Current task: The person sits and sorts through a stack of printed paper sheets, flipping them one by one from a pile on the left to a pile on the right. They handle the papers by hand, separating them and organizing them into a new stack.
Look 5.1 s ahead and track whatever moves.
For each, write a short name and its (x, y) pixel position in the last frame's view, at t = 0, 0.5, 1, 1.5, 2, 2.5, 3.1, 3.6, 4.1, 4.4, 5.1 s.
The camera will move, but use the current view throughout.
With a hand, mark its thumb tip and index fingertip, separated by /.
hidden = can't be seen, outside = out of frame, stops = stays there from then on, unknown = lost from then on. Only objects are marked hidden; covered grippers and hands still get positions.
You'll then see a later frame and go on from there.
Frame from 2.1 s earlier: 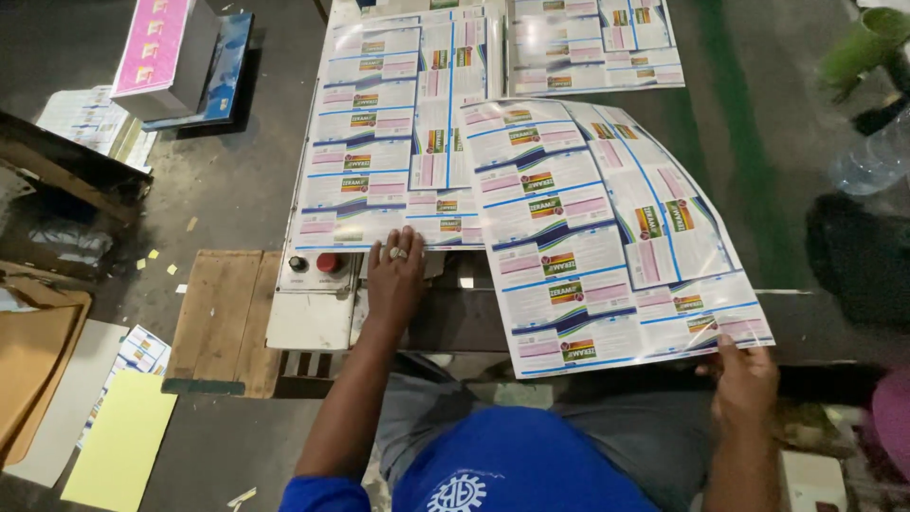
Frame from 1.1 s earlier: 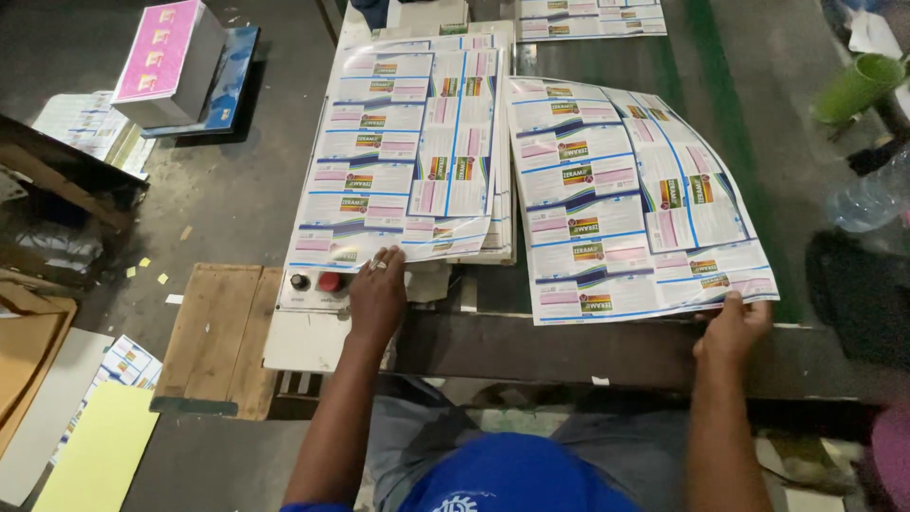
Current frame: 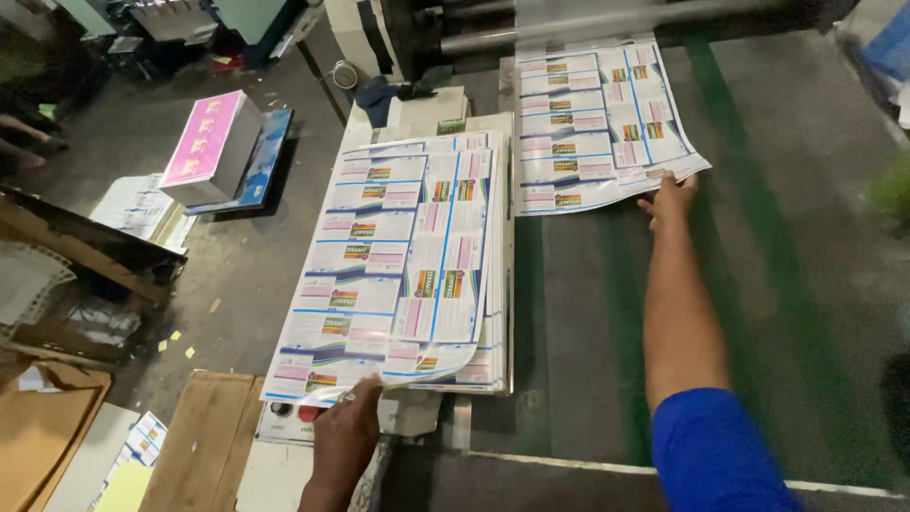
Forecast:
printed label sheet: (391, 263) (444, 296) (644, 320) (610, 194) (608, 174) (608, 174) (608, 174) (608, 174) hidden hidden hidden
printed label sheet: hidden hidden (393, 258) (393, 258) (396, 238) (463, 302) (638, 262) (617, 184) (600, 170) stops
printed label sheet: hidden hidden hidden hidden hidden (286, 460) (286, 460) (310, 377) (312, 458) outside (603, 451)
printed label sheet: hidden hidden hidden hidden hidden hidden hidden hidden hidden (336, 295) (369, 307)
left hand: (371, 397)/(378, 382) (451, 376)/(461, 358) (450, 404)/(447, 373) (409, 379)/(402, 351) (393, 356)/(391, 352) (506, 425)/(513, 398) (402, 403)/(397, 366) (379, 373)/(380, 366) (404, 357)/(410, 352) (535, 446)/(531, 417) (386, 405)/(393, 381)
right hand: (673, 173)/(683, 165) (544, 361)/(541, 336) (688, 401)/(681, 392) (645, 252)/(642, 244) (607, 315)/(613, 298) (532, 407)/(523, 390) (702, 356)/(697, 347) (672, 250)/(665, 249) (588, 374)/(581, 348) (571, 395)/(572, 376) (705, 381)/(703, 368)

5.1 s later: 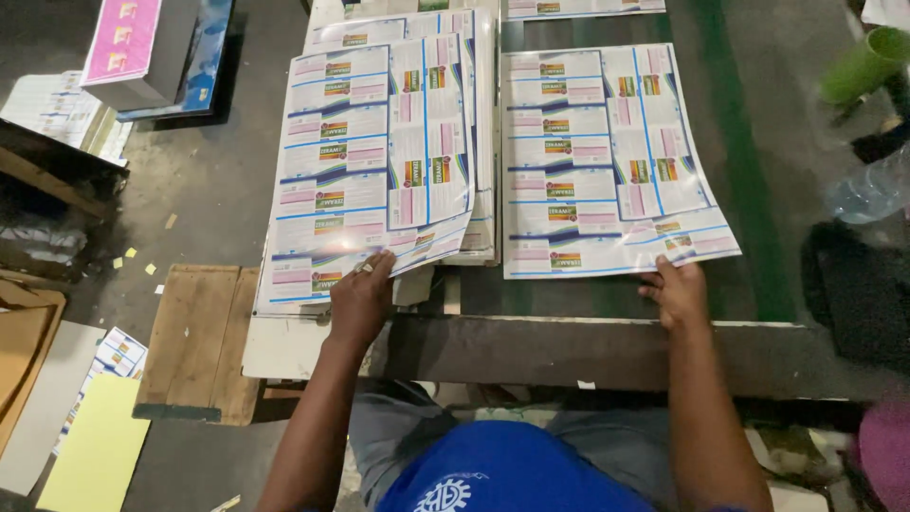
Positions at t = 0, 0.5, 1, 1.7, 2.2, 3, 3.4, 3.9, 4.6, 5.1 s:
printed label sheet: (609, 159) (603, 32) (603, 32) (603, 32) (603, 32) hidden hidden hidden hidden hidden
printed label sheet: (373, 168) (380, 159) (487, 208) (620, 204) (607, 125) (618, 76) (618, 76) (618, 76) (618, 76) hidden
printed label sheet: hidden hidden (332, 142) (332, 142) (388, 149) (476, 227) (612, 221) (613, 174) (632, 107) (632, 107)
printed label sheet: hidden hidden hidden hidden hidden (331, 161) (331, 161) (392, 155) (401, 152) (390, 177)
left hand: (385, 277)/(390, 255) (388, 277)/(393, 257) (531, 335)/(524, 295) (425, 262)/(418, 235) (414, 247)/(411, 244) (535, 339)/(534, 319) (437, 279)/(411, 235) (404, 261)/(395, 264) (355, 207)/(352, 204) (334, 215)/(335, 212)
right hand: (659, 257)/(658, 248) (640, 173)/(640, 168) (566, 295)/(563, 287) (685, 299)/(685, 290) (657, 225)/(665, 214) (540, 308)/(527, 297) (671, 322)/(669, 311) (665, 259)/(662, 252) (616, 310)/(615, 289) (551, 317)/(544, 293)

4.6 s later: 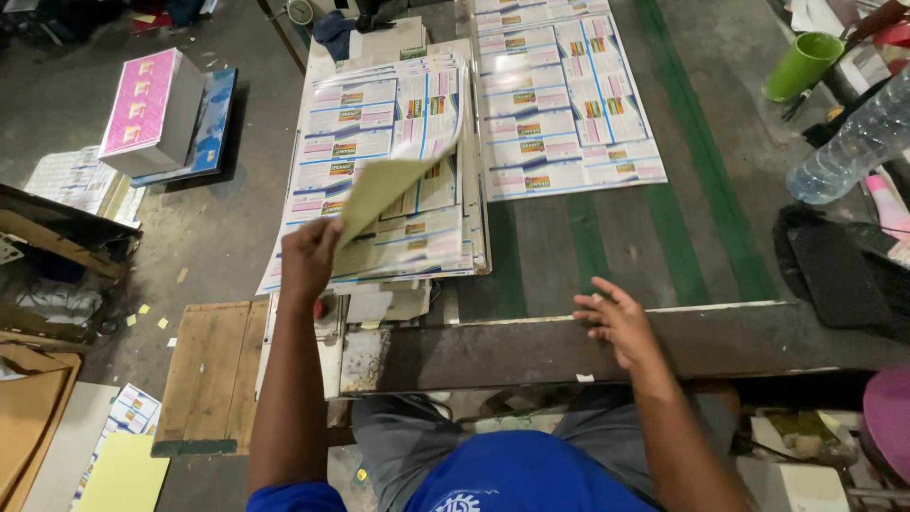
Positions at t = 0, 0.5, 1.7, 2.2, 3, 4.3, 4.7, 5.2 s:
printed label sheet: (377, 164) (367, 184) (584, 159) (553, 57) (553, 57) hidden hidden hidden
printed label sheet: hidden (411, 250) (394, 202) (385, 166) (588, 192) (495, 13) stops
printed label sheet: hidden hidden hidden (434, 238) (434, 238) (389, 149) (492, 172) (577, 168)
printed label sheet: hidden hidden hidden hidden hidden (296, 136) (296, 136) (369, 128)
left hand: (340, 222)/(339, 221) (321, 229)/(323, 227) (387, 325)/(388, 285) (337, 266)/(338, 252) (442, 318)/(417, 270) (466, 282)/(467, 262) (438, 274)/(421, 231) (391, 242)/(390, 233)
right hand: (597, 298)/(595, 281) (534, 308)/(527, 288) (641, 221)/(638, 217) (620, 185)/(620, 180) (660, 295)/(662, 284) (507, 284)/(499, 279) (617, 286)/(616, 281) (681, 299)/(682, 294)

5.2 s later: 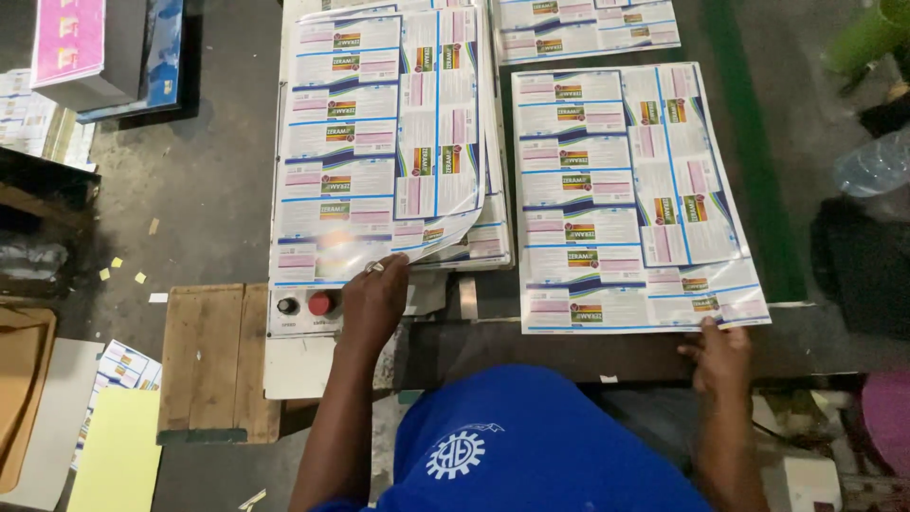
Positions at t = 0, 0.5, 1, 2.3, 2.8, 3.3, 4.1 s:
printed label sheet: (630, 196) (604, 121) (618, 65) (618, 65) hidden hidden hidden
printed label sheet: (381, 142) (375, 144) (443, 197) (623, 173) (643, 114) stops
printed label sheet: hidden hidden (314, 140) (390, 137) (439, 191) (532, 201) (638, 210)
printed label sheet: hidden hidden hidden hidden (355, 178) (355, 178) (421, 156)
left hand: (404, 269)/(403, 259) (399, 266)/(399, 251) (535, 326)/(534, 302) (400, 249)/(400, 239) (485, 301)/(486, 289) (462, 277)/(460, 256) (407, 246)/(409, 236)
right hand: (706, 318)/(707, 311) (674, 228)/(674, 221) (551, 304)/(544, 301) (694, 275)/(691, 265) (595, 300)/(593, 280) (628, 303)/(620, 294) (698, 331)/(693, 324)

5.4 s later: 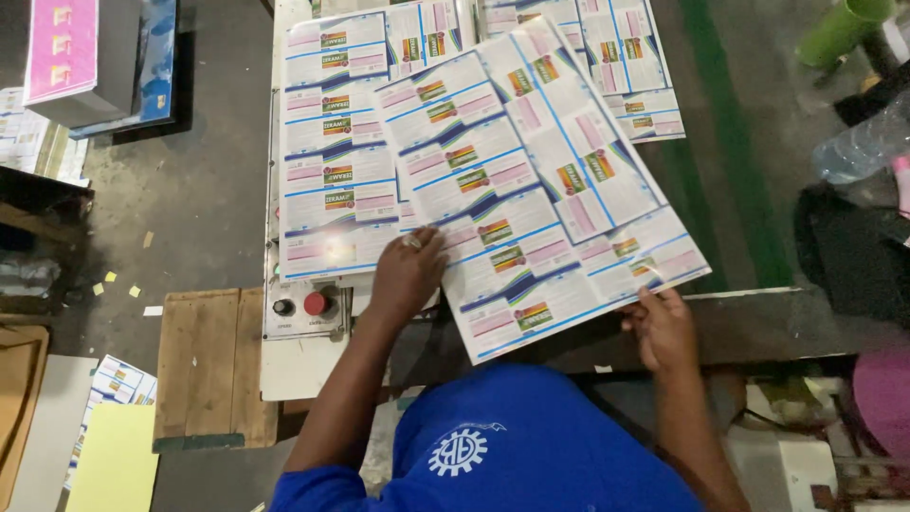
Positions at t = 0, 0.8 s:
printed label sheet: (529, 188) (613, 187)
printed label sheet: (348, 142) (381, 129)
left hand: (445, 263)/(442, 237) (405, 234)/(404, 229)
right hand: (643, 289)/(638, 281) (688, 306)/(685, 298)

